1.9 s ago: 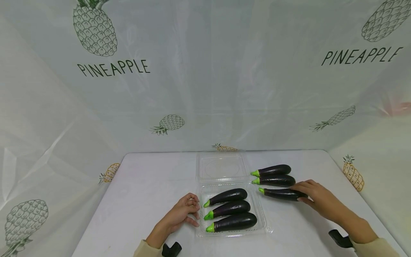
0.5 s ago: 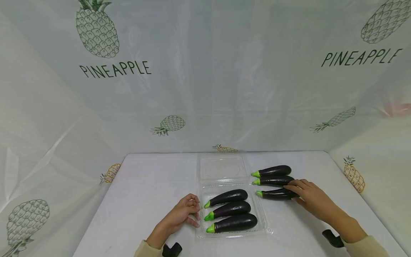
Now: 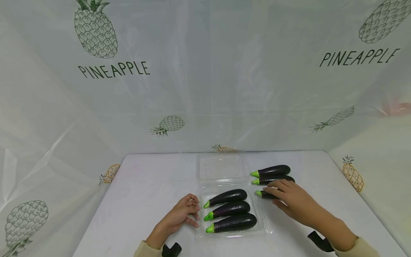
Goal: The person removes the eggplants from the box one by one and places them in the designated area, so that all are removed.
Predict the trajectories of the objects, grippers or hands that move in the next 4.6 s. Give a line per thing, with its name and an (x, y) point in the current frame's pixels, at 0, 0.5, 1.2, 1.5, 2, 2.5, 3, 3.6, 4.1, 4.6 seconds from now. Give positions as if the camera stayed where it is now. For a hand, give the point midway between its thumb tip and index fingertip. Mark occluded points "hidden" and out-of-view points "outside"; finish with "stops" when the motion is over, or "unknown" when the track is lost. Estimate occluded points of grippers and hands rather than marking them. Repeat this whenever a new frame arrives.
dark purple eggplant with green stem: (234, 223) (234, 223) (233, 224) (232, 223) (232, 225) (233, 225) (234, 225) (234, 220) (247, 206) (271, 197)
right hand: (271, 199) (246, 214) (237, 220) (236, 218) (235, 222) (240, 228) (241, 229) (241, 222) (256, 207) (280, 201)

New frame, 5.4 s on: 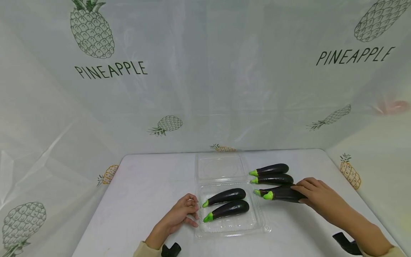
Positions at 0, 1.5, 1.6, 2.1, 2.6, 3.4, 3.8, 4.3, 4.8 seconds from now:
dark purple eggplant with green stem: (290, 193) (287, 205) (287, 205) (285, 206) (287, 215) stops
right hand: (300, 198) (295, 208) (295, 207) (294, 206) (289, 210) (268, 207) (249, 208) (235, 212) (232, 212)

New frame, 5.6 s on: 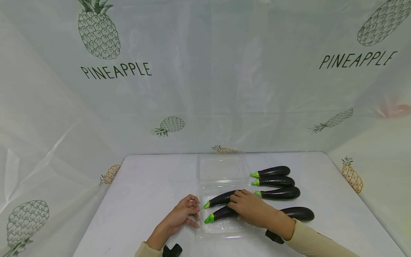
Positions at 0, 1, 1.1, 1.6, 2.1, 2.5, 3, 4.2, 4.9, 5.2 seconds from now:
dark purple eggplant with green stem: (229, 212) (234, 208) (236, 206) (256, 198) (275, 202) (286, 207) (294, 213) (301, 223) (295, 225) (292, 223)
right hand: (235, 217) (242, 211) (244, 209) (267, 201) (287, 206) (294, 212) (307, 217) (312, 231) (306, 231) (303, 229)

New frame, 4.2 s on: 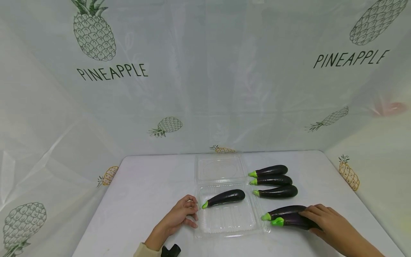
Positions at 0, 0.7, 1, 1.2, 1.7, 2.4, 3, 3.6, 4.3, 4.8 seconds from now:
dark purple eggplant with green stem: (286, 212) (286, 212) (284, 206) (283, 204) (294, 203) stops
dark purple eggplant with green stem: (297, 221) (292, 223) (289, 221) stops
right hand: (310, 229) (303, 229) (300, 228) (298, 225) (298, 225) (287, 211) (262, 200) (242, 195) (233, 199) (232, 202)

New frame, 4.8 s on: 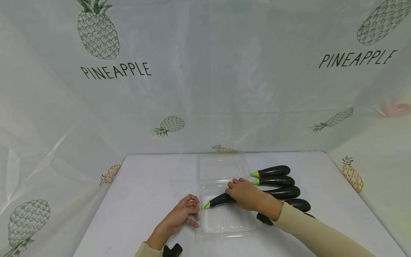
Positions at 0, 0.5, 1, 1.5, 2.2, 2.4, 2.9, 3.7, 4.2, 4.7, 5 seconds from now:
dark purple eggplant with green stem: (309, 216) (309, 216) (309, 216) (309, 216) (309, 216) (309, 216) (309, 216) (309, 216) (309, 216) (309, 216) (291, 217)
dark purple eggplant with green stem: (227, 198) (228, 205) (230, 198) (245, 193) (274, 199) (282, 205) (295, 214) (299, 228) (298, 233) (294, 233) (292, 230)
right hand: (234, 202) (235, 205) (238, 201) (256, 196) (286, 205) (294, 210) (307, 221) (314, 236) (311, 241) (307, 241) (305, 238)

